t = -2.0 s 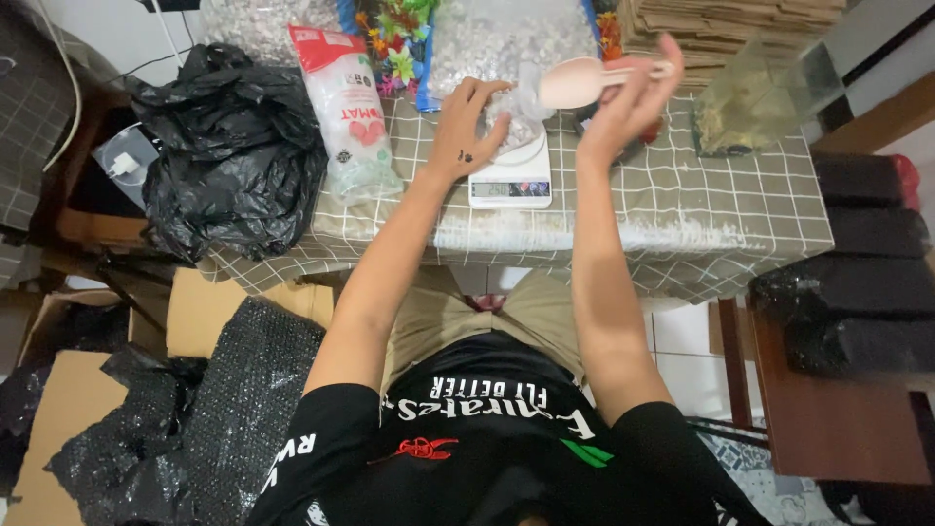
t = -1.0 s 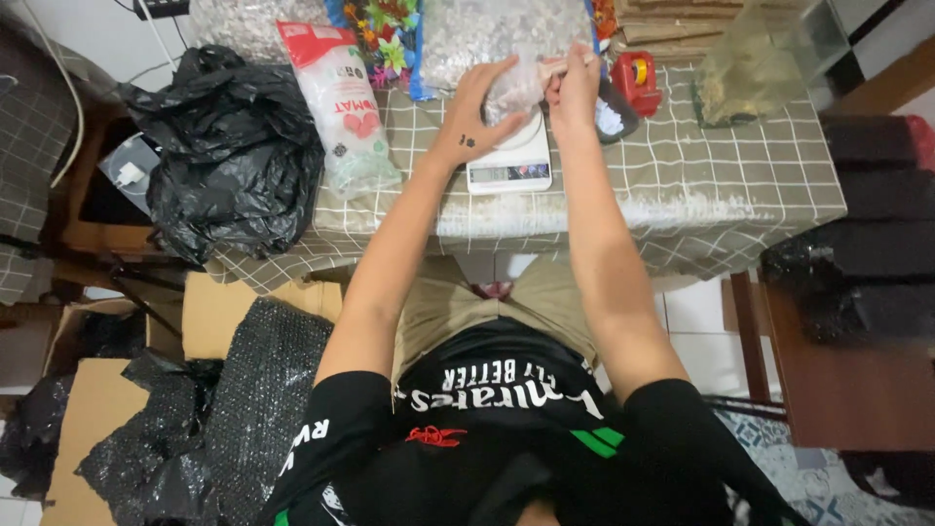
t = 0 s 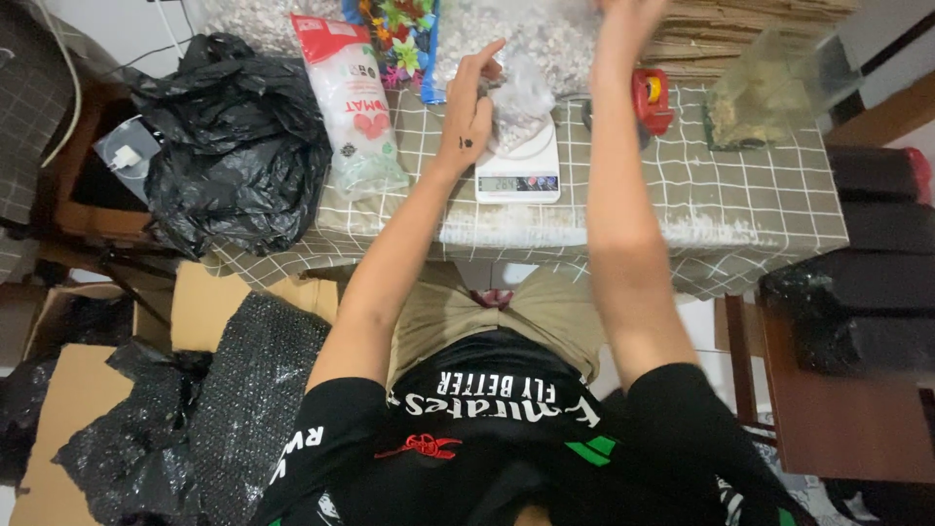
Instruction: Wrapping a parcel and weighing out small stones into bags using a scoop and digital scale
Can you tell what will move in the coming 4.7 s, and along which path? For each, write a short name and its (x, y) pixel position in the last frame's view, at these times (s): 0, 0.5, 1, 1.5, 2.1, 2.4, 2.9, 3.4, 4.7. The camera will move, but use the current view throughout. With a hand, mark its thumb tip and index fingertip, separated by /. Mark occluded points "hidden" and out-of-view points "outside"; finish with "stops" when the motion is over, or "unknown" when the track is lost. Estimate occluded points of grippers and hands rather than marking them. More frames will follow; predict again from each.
pink plastic scoop: (574, 68) (571, 65) (567, 62) (573, 67) (583, 78) (603, 69) (606, 63) (609, 56) (565, 74)
left hand: (483, 98)/(503, 45) (475, 86)/(490, 43) (511, 104)/(518, 74) (546, 137)/(527, 59) (541, 110)/(525, 75) (505, 75)/(493, 90) (499, 71)/(503, 67) (497, 77)/(509, 59) (526, 120)/(524, 61)
right hand: outside (639, 31)/(645, 17) (611, 29)/(602, 17) (617, 42)/(598, 50) (625, 65)/(609, 64) (648, 55)/(637, 58) outside (668, 48)/(641, 49) (603, 31)/(582, 45)

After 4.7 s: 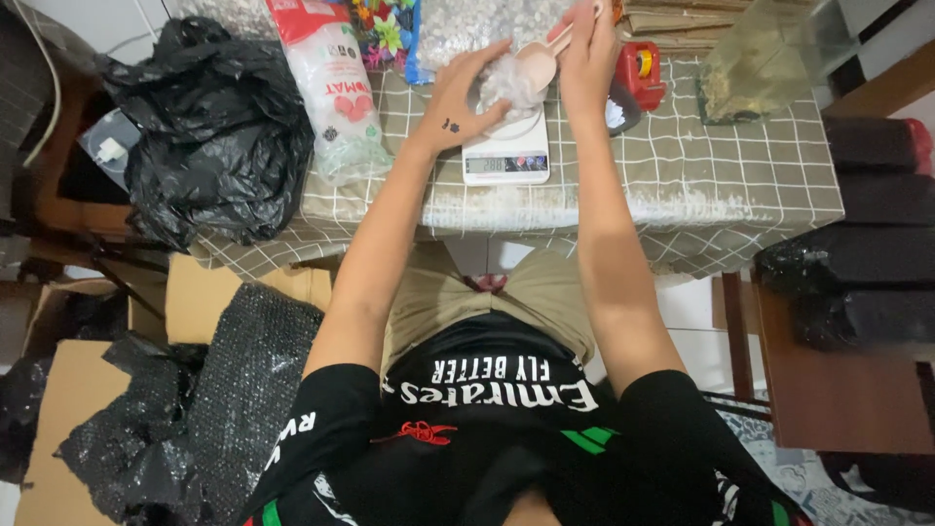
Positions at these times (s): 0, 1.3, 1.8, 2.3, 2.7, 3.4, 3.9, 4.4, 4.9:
pink plastic scoop: (551, 53) hidden (584, 12) (553, 49) (546, 53) (598, 55) (596, 53) (594, 52) (555, 64)
left hand: (512, 103)/(508, 41) (473, 85)/(491, 50) (467, 58)/(483, 54) (486, 74)/(498, 58) (525, 127)/(515, 55) (496, 70)/(488, 73) (475, 55)/(487, 61) (477, 63)/(491, 50) (500, 93)/(509, 73)
right hand: (589, 6)/(568, 21) outside (617, 22)/(607, 4) (605, 8)/(583, 9) (585, 13)/(570, 10) (658, 32)/(641, 38) outside (660, 11)/(631, 23) (599, 28)/(576, 38)

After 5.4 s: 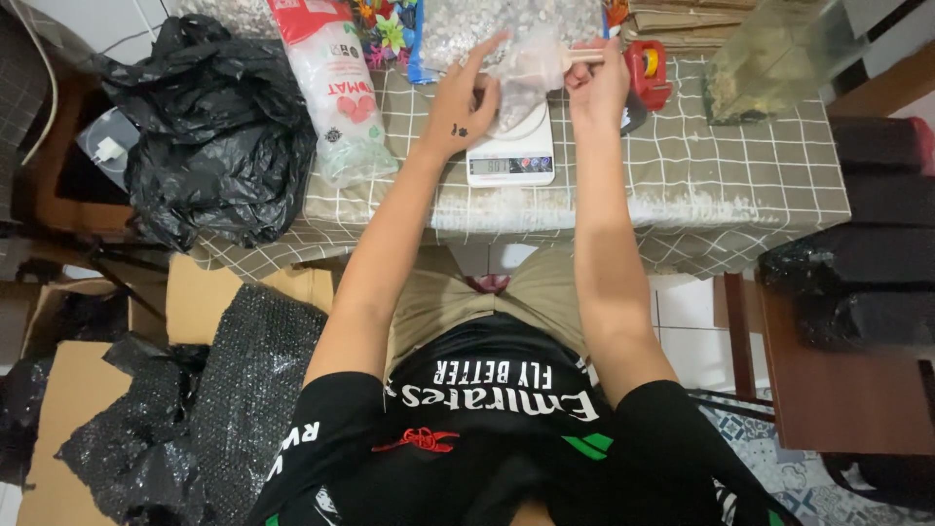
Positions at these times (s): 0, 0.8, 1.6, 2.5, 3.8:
pink plastic scoop: (557, 60) hidden (610, 31) (558, 65) hidden
left hand: (496, 76)/(506, 36) (479, 74)/(493, 27) (462, 54)/(475, 52) (525, 116)/(514, 57) (444, 48)/(468, 27)
right hand: (614, 35)/(593, 39) outside (669, 28)/(668, 10) (591, 26)/(575, 26) outside

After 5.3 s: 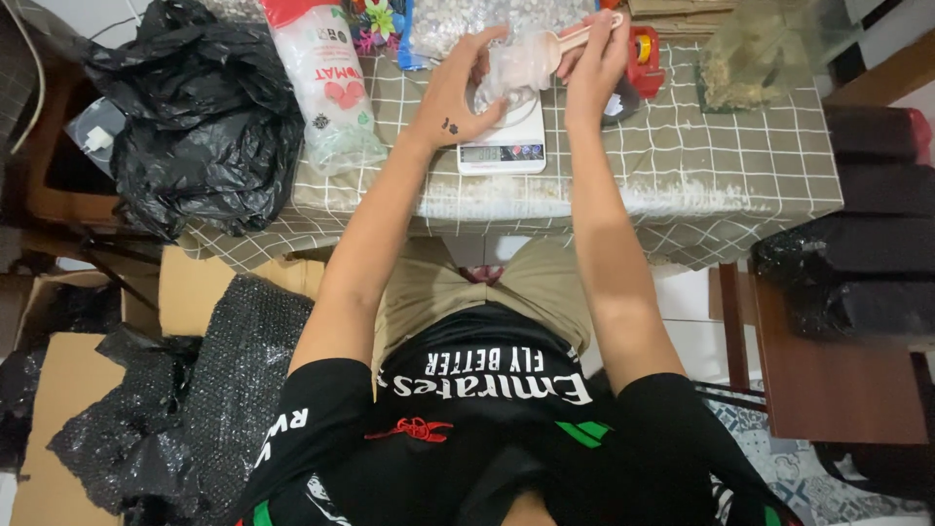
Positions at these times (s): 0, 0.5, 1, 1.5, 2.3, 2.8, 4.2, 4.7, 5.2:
pink plastic scoop: (557, 48) (579, 46) (601, 20) (598, 29) (594, 43) (553, 49) hidden hidden hidden
left hand: (509, 95)/(508, 34) (488, 80)/(489, 68) (457, 40)/(471, 41) (457, 43)/(471, 38) (453, 45)/(466, 36) (510, 94)/(499, 58) (457, 40)/(471, 25) (452, 39)/(455, 59) (457, 39)/(467, 36)
right hand: (604, 19)/(586, 27) (638, 22)/(615, 23) (661, 16)/(649, 8) outside (664, 25)/(639, 17) (598, 15)/(577, 19) outside unknown

